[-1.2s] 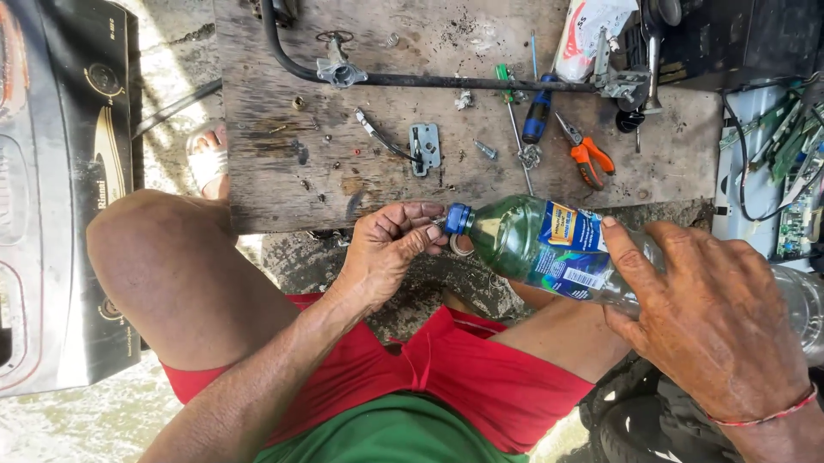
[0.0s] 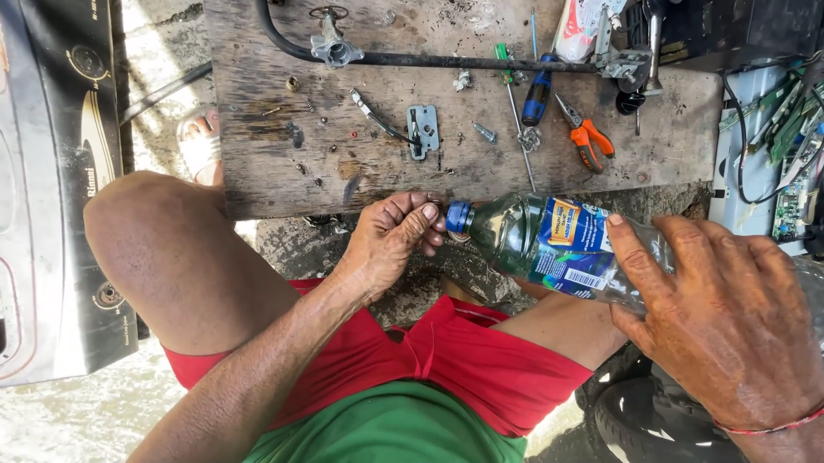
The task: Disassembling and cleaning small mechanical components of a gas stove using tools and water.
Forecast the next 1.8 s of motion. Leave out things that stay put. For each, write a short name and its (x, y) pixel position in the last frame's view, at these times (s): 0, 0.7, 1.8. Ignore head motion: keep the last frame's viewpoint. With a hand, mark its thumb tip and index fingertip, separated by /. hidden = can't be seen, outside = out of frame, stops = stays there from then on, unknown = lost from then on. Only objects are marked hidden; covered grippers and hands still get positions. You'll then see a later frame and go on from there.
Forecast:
left hand: (430, 211)/(441, 208) (428, 209)/(431, 230) (438, 231)/(434, 211)

